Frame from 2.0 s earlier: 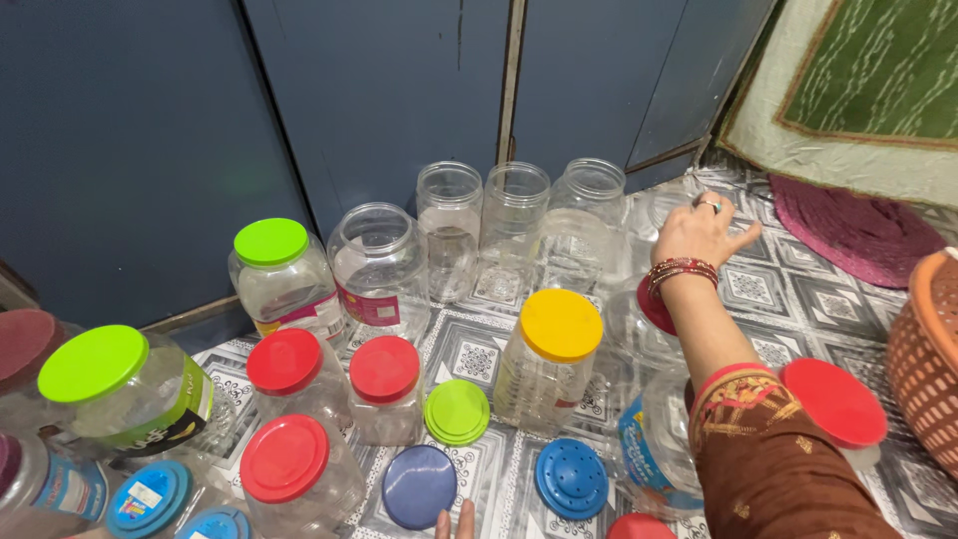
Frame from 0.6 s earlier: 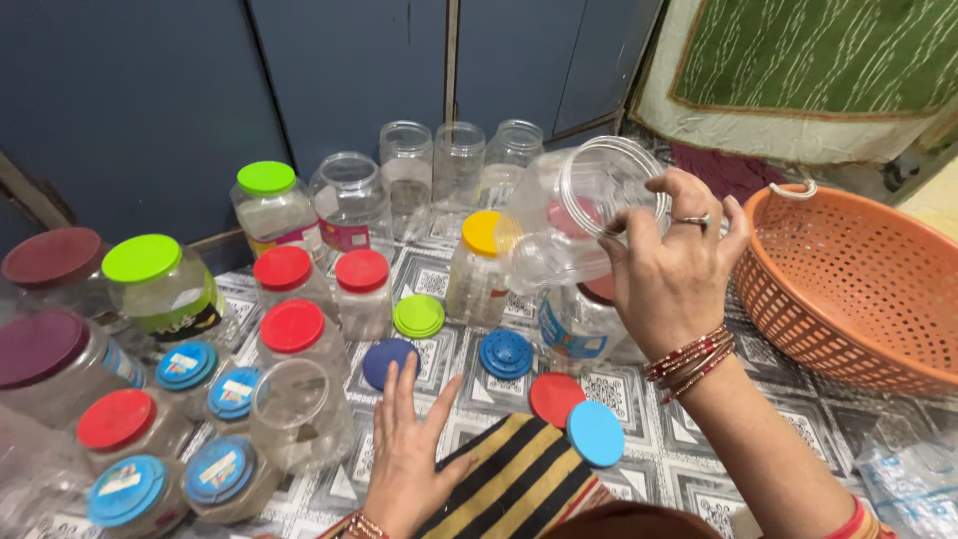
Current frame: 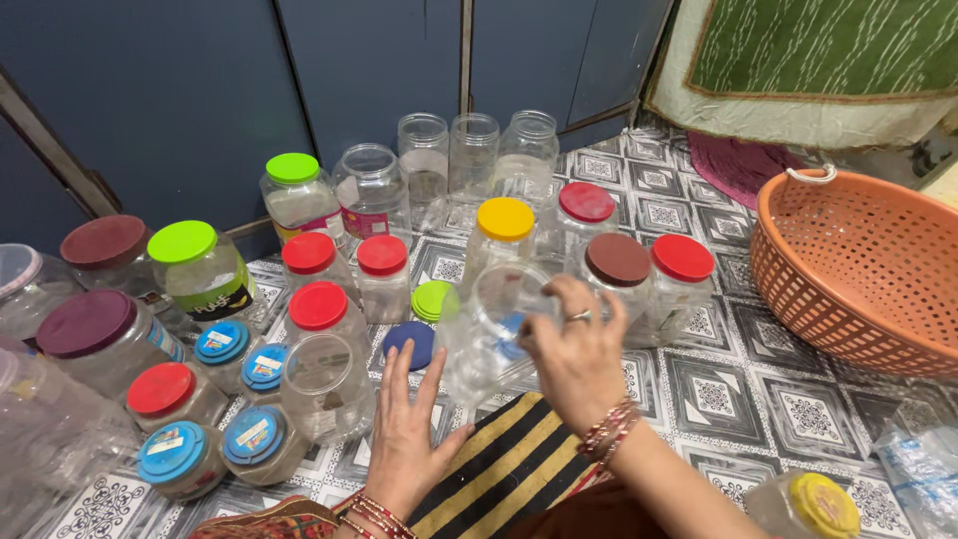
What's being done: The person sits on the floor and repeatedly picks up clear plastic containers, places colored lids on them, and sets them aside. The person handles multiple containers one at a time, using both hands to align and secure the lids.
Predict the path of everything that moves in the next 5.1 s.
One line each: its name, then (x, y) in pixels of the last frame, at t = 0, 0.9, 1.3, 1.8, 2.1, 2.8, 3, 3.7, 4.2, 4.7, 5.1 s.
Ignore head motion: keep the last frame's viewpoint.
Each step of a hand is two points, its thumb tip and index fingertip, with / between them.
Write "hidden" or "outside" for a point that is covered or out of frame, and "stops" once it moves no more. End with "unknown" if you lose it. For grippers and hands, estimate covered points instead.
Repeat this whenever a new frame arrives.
clear plastic jar: (491, 329) (452, 345) (457, 354) (447, 348) (455, 345) (454, 348) (455, 349) (459, 353) (473, 365) stops
blue perforated lid: (512, 334) (512, 334) (512, 334) (513, 338) (515, 337) (505, 362) (500, 362) (540, 297) (503, 354) stops
left hand: (469, 428)/(438, 350) (464, 399)/(407, 322) (466, 394)/(405, 311) (461, 392)/(427, 312) (466, 392)/(408, 309) (465, 403)/(401, 322) (470, 407)/(396, 324) (467, 409)/(394, 328) (487, 429)/(430, 328) stops
right hand: (526, 340)/(532, 332) (482, 371)/(475, 346) (511, 357)/(508, 319) (518, 370)/(523, 328) (514, 354)/(524, 321) (506, 391)/(528, 346) (502, 396)/(523, 337) (537, 336)/(568, 261) (512, 406)/(510, 303) (514, 404)/(510, 307) (499, 409)/(519, 309)

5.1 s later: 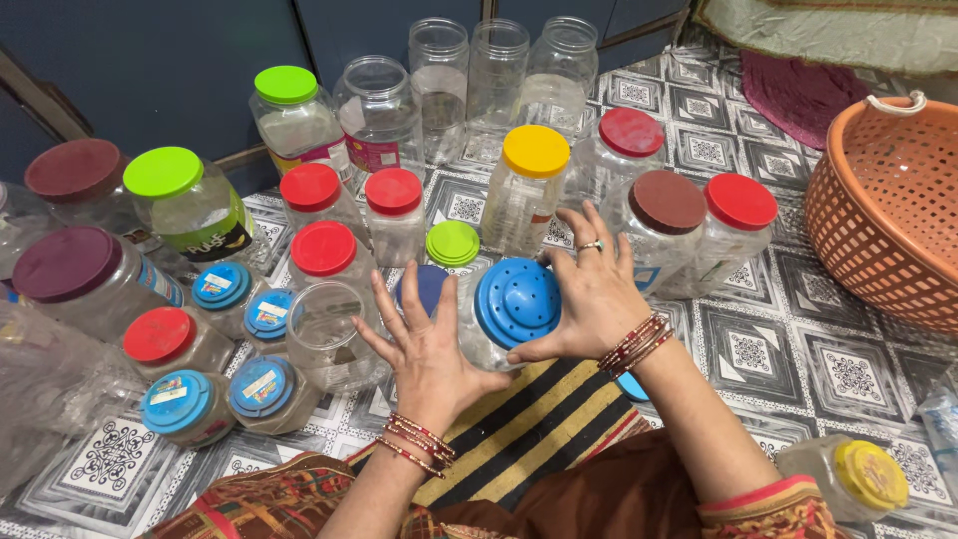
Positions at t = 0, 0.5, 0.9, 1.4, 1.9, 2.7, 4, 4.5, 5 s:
clear plastic jar: (494, 317) (493, 317) (493, 318) (493, 316) (489, 315) (489, 318) (492, 310) (533, 275) (548, 246)
blue perforated lid: (518, 301) (518, 301) (517, 301) (517, 300) (511, 297) (511, 301) (517, 284) (554, 229) (563, 196)
right hand: (522, 366)/(547, 256) (522, 365)/(552, 260) (522, 370)/(540, 258) (522, 366)/(542, 260) (512, 363)/(549, 262) (511, 370)/(520, 249) (510, 344)/(545, 247) (543, 281)/(584, 203) (555, 243)/(598, 178)

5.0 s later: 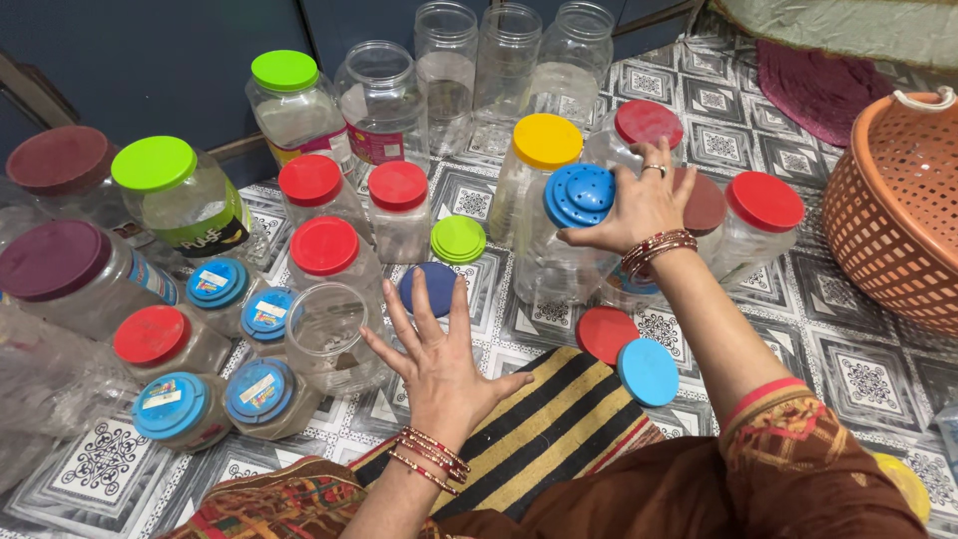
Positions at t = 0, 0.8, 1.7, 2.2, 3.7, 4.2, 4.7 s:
clear plastic jar: (563, 247) (594, 215) (590, 208) (604, 209) stops
blue perforated lid: (581, 195) (618, 157) (614, 148) (628, 154) stops
clear jar with pink label: (383, 103) (383, 103) (383, 103) (383, 103) (392, 78) (496, 79) (485, 300)
left hand: (528, 384)/(455, 277) (530, 385)/(457, 276) (540, 394)/(475, 281) (527, 374)/(464, 273) (464, 320)/(456, 278) (513, 370)/(448, 271) (505, 368)/(422, 286)
right hand: (570, 244)/(617, 175) (598, 196)/(658, 150) (581, 182)/(649, 107) (453, 160)/(455, 102) (419, 124)/(419, 88) (518, 146)/(523, 97) (522, 339)/(516, 299)

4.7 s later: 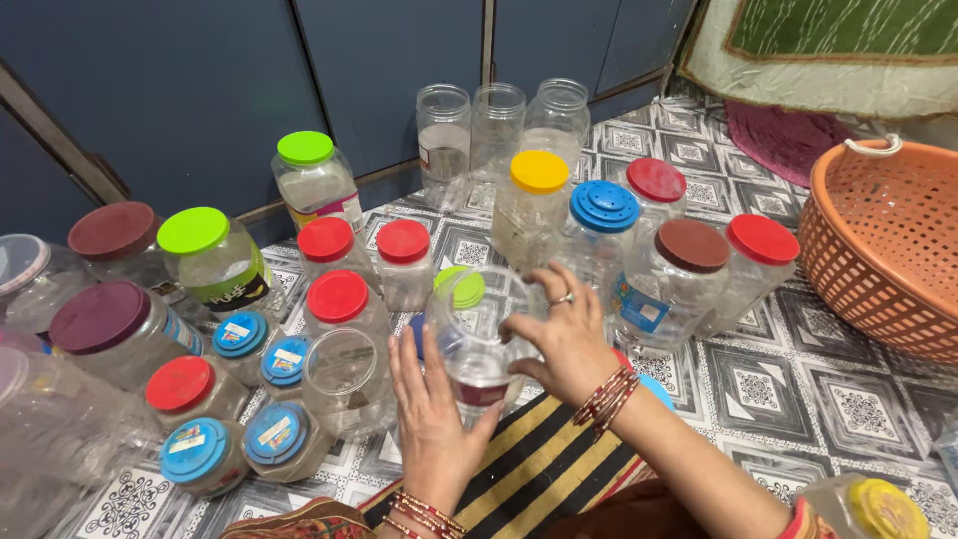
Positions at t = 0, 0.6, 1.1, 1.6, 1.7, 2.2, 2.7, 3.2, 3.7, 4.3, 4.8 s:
clear jar with pink label: (479, 337) (463, 351) (453, 342) (457, 341) (459, 341) (456, 340) (453, 345) (458, 367) (477, 371) (502, 376) (503, 374)
green ridged lid: (458, 286) (458, 286) (458, 286) (451, 289) (451, 289) (465, 291) (512, 262) (461, 332) (491, 347) (512, 355) (516, 355)
left hand: (502, 401)/(423, 327) (494, 408)/(447, 331) (501, 408)/(466, 327) (503, 403)/(461, 330) (506, 400)/(460, 333) (503, 404)/(457, 325) (497, 392)/(421, 314) (489, 410)/(405, 336) (494, 428)/(431, 330) (511, 436)/(459, 328) (512, 438)/(462, 327)
right hand: (517, 374)/(509, 337) (522, 358)/(508, 298) (487, 320)/(475, 268) (448, 323)/(454, 279) (444, 321)/(449, 279) (464, 326)/(453, 276) (516, 306)/(494, 245) (471, 382)/(435, 311) (504, 400)/(467, 328) (513, 413)/(492, 322) (508, 422)/(507, 306)

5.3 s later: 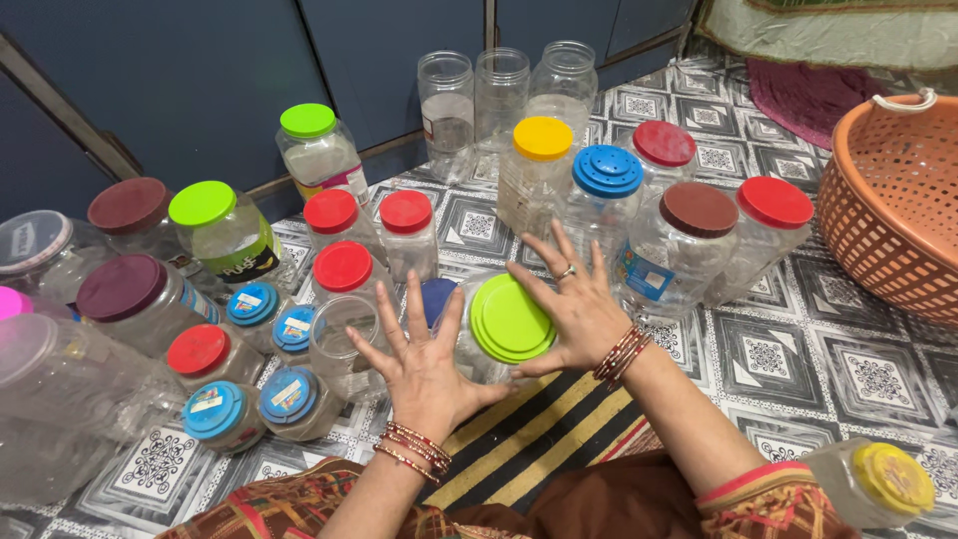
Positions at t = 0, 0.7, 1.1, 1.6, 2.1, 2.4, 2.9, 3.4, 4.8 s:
right hand: (519, 377)/(509, 266) (504, 365)/(532, 278) (521, 374)/(521, 272) (510, 364)/(526, 278) (522, 363)/(540, 283) (521, 357)/(527, 271) (536, 362)/(524, 271) (539, 365)/(526, 274) (529, 372)/(532, 275)

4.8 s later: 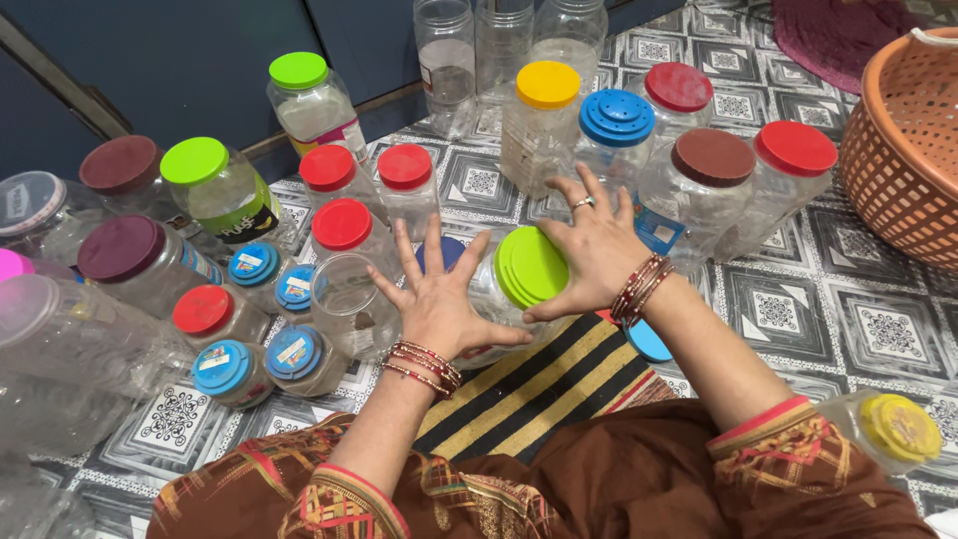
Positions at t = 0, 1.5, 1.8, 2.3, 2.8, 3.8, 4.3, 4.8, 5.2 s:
left hand: (524, 348)/(486, 235) (520, 356)/(489, 237) (516, 359)/(487, 239) (515, 357)/(486, 238) (513, 355)/(484, 236) (508, 365)/(473, 242) (520, 351)/(485, 235) (526, 346)/(482, 237) (531, 343)/(485, 236)
right hand: (540, 322)/(543, 224) (548, 332)/(530, 232) (559, 337)/(526, 232) (544, 336)/(523, 234) (545, 335)/(528, 234) (524, 324)/(537, 236) (533, 310)/(540, 230) (536, 313)/(544, 234) (542, 310)/(537, 228)

